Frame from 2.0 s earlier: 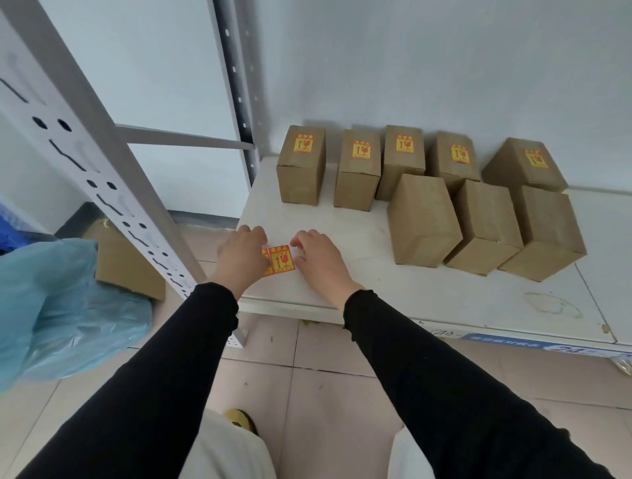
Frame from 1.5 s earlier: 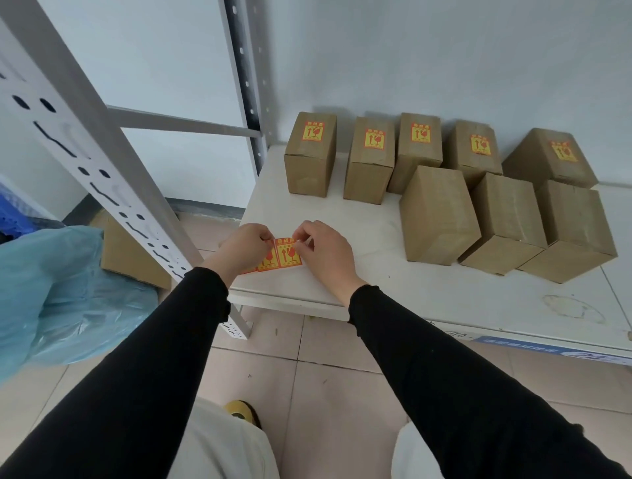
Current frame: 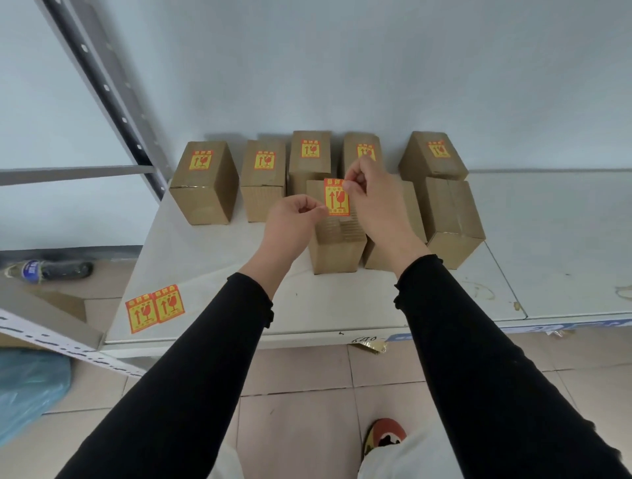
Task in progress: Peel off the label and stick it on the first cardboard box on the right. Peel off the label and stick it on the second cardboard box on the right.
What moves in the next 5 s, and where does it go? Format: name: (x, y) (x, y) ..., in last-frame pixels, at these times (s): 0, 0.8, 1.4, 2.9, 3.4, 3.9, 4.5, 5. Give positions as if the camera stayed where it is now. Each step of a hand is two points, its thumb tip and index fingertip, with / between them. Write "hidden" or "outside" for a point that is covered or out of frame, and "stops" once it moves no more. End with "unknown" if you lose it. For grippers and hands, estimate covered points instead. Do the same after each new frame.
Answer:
yellow and red fragile label: (337, 198) (337, 209) stops
yellow and red fragile label: (168, 303) (168, 303) (168, 303) (168, 303) (169, 305) (170, 300) (228, 251) (396, 203)
yellow and red fragile label: (141, 313) (141, 313) (141, 313) (141, 313) (146, 318) (147, 308) (149, 301) (151, 295)
left hand: (326, 204)/(328, 214) (332, 213)/(325, 221) (329, 218)/(323, 222) (141, 285)/(145, 266) (139, 297)/(149, 292) (149, 296)/(156, 296) (189, 246)/(194, 243) (378, 212)/(382, 218)
right hand: (350, 180)/(348, 184) (342, 192)/(344, 194) (347, 190)/(348, 191) (191, 262)/(182, 259) (181, 294)/(179, 283) (173, 289)/(175, 288) (240, 232)/(244, 234) (407, 185)/(408, 181)

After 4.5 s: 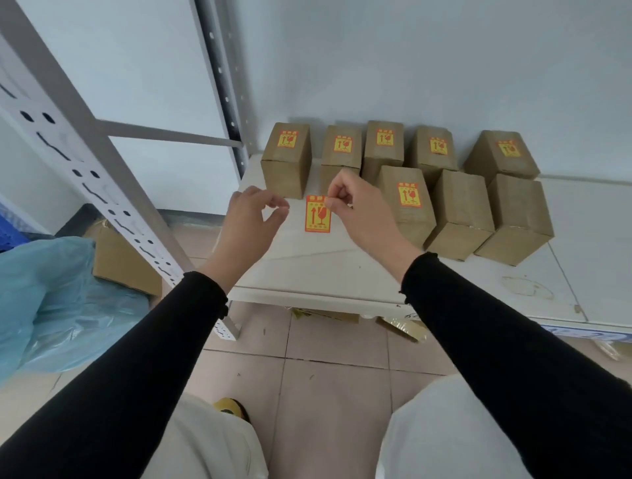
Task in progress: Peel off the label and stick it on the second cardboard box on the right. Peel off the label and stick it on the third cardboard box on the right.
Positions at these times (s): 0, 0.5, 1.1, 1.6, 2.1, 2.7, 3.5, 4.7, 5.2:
yellow and red fragile label: (317, 214) (476, 187) (481, 189) (468, 198) (465, 200) (463, 199) (469, 199) (464, 196) (464, 196)
left hand: (284, 207)/(286, 206) (458, 193)/(462, 199) (465, 190)/(459, 202) (457, 197)/(452, 208) (463, 198)/(455, 206) (460, 201)/(449, 205) (463, 196)/(458, 186) (237, 225)/(248, 206) (218, 253)/(219, 240)
right hand: (329, 200)/(333, 201) (488, 172)/(491, 168) (494, 173)/(492, 175) (475, 183)/(478, 188) (472, 182)/(470, 187) (472, 182)/(470, 188) (478, 204)/(486, 203) (313, 216)/(303, 208) (257, 249)/(251, 240)

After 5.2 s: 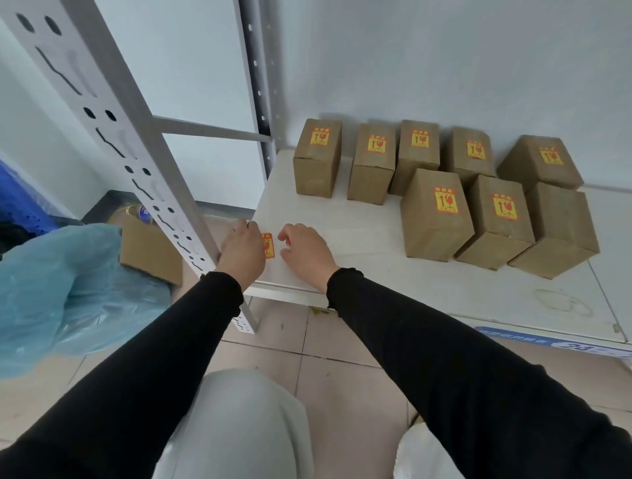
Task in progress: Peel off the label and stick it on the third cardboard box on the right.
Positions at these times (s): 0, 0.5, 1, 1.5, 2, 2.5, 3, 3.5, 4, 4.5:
yellow and red fragile label: (266, 246) (276, 247) (280, 245) (301, 233) (436, 182) (598, 182) (573, 208) (566, 212) stops
translucent white backing strip: (278, 247) (289, 246) (294, 246) hidden hidden hidden hidden hidden hidden hidden
left hand: (248, 249)/(248, 236) (264, 232)/(267, 234) (273, 230)/(273, 233) (264, 232)/(265, 233) (427, 184)/(422, 190) (580, 190)/(569, 197) (548, 212)/(547, 221) (553, 210)/(549, 222) (559, 214)/(543, 215) (555, 214)/(546, 212)
right hand: (287, 247)/(281, 238) (293, 240)/(290, 234) (291, 229)/(295, 235) (314, 220)/(318, 222) (452, 167)/(449, 170) (621, 171)/(620, 170) (590, 197)/(587, 200) (576, 202)/(576, 205) (577, 205)/(577, 208) (580, 208)/(584, 206)

